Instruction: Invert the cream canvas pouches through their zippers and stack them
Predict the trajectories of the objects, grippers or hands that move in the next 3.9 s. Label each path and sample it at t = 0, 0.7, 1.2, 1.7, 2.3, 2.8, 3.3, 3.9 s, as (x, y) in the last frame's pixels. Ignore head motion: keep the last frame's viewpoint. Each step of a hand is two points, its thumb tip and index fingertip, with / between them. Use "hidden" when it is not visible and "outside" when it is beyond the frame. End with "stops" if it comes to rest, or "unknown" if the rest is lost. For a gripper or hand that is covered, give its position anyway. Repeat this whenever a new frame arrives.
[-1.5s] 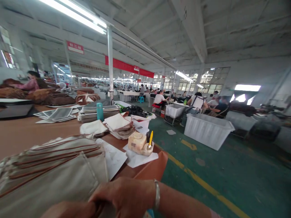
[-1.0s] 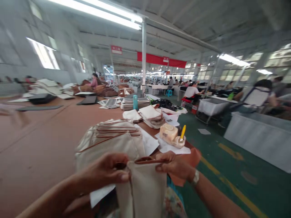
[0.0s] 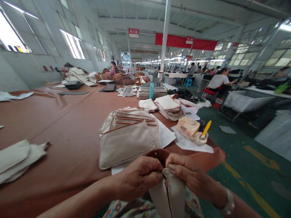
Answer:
cream canvas pouch with brown lining: (167, 193) (162, 200) (164, 206) (165, 209) (161, 211) (160, 213) (169, 213) outside
left hand: (162, 178)/(161, 187) (160, 174)/(154, 182) (156, 184)/(158, 188) (163, 182)/(160, 187) (158, 192)/(158, 196) (166, 188)/(161, 192) (167, 196)/(163, 201) (173, 205)/(161, 206)
right hand: (167, 165)/(170, 176) (164, 176)/(166, 184) (163, 180)/(168, 188) (163, 178)/(167, 186) (166, 185)/(163, 190) (173, 191)/(168, 190) (175, 188)/(177, 197) (173, 202)/(179, 207)

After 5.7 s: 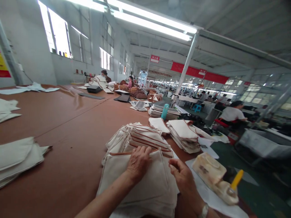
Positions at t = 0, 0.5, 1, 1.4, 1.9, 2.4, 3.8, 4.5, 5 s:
cream canvas pouch with brown lining: (136, 179) (157, 187) stops
left hand: (150, 159)/(152, 153) (158, 176)/(156, 181) unknown
right hand: (169, 165)/(169, 161) (172, 165)/(168, 166) (184, 184)/(173, 169) outside outside outside outside outside outside

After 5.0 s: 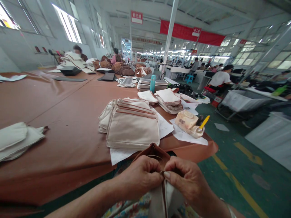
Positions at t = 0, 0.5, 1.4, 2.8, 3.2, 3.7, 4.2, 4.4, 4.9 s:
cream canvas pouch with brown lining: (164, 194) (162, 198) (167, 195) (148, 195) (157, 184) (156, 186) (158, 182) stops
left hand: (164, 181)/(160, 185) (163, 185)/(163, 188) (169, 182)/(159, 188) (169, 175)/(167, 176) (160, 166)/(159, 164) (167, 171)/(164, 166) (167, 162)/(165, 164) (166, 161)/(165, 165) (167, 163)/(162, 165)
right hand: (165, 175)/(167, 181) (172, 202)/(165, 196) (171, 180)/(175, 191) (171, 181)/(170, 172) (173, 166)/(175, 167) (172, 158)/(170, 164) (168, 155)/(169, 163) (169, 156)/(169, 162) (164, 161)/(167, 163)

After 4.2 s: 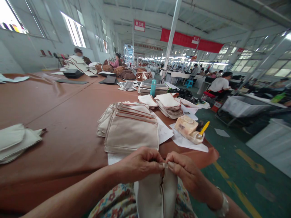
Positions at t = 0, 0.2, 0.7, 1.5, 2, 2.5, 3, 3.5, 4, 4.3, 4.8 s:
cream canvas pouch with brown lining: (157, 193) (159, 192) (158, 193) (157, 195) (160, 195) (158, 194) (154, 194) (159, 201) (159, 204) (162, 197) (162, 196)
left hand: (166, 171)/(164, 173) (166, 169)/(164, 173) (166, 172)/(161, 174) (162, 172)/(160, 177) (160, 174)/(162, 177) (157, 176)/(157, 175) (166, 173)/(151, 183) (154, 182)/(147, 186) (156, 183)/(149, 188) (157, 179)/(150, 181) (159, 196)/(154, 175)
right hand: (168, 163)/(169, 172) (168, 164)/(169, 170) (164, 169)/(167, 172) (170, 171)/(167, 173) (164, 176)/(165, 172) (163, 173)/(165, 175) (164, 176)/(163, 183) (167, 174)/(168, 183) (168, 172)/(172, 186) (165, 172)/(169, 182) (161, 173)/(164, 179)

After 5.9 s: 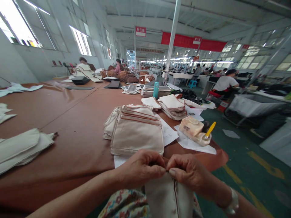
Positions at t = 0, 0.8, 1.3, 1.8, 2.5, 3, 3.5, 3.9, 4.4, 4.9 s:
cream canvas pouch with brown lining: (169, 196) (170, 179) (147, 119) (135, 135) (139, 119) (146, 136) (142, 140) (136, 135) stops
cream canvas pouch with brown lining: hidden hidden hidden hidden (135, 144) (126, 148) (98, 178) (162, 188) (159, 187) (158, 191)
left hand: (164, 173)/(166, 175) (161, 150)/(162, 158) unknown
right hand: (169, 173)/(171, 178) (179, 165)/(173, 141) (170, 96)/(167, 96) (155, 109)/(156, 110) (161, 122)/(160, 123) (152, 131)/(152, 128) (149, 132)/(145, 127) (169, 171)/(163, 162) (170, 168)/(164, 165) (171, 170)/(173, 176)

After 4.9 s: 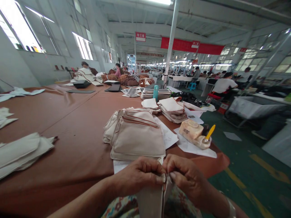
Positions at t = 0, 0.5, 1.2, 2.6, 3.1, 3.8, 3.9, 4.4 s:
cream canvas pouch with brown lining: (157, 197) (160, 194) (157, 192) (153, 210) (157, 209) (157, 205) (156, 204) (167, 196)
left hand: (167, 184)/(166, 187) (162, 179)/(162, 181) (157, 168)/(150, 179) (162, 188)/(160, 198) (159, 193)/(158, 197) (157, 200)/(155, 186) (156, 176)/(153, 191) (152, 184)/(142, 182)
right hand: (170, 175)/(172, 181) (166, 167)/(168, 177) (159, 173)/(163, 180) (168, 203)/(156, 194) (163, 181)/(167, 201) (162, 186)/(168, 195) (163, 187)/(169, 195) (179, 171)/(185, 184)

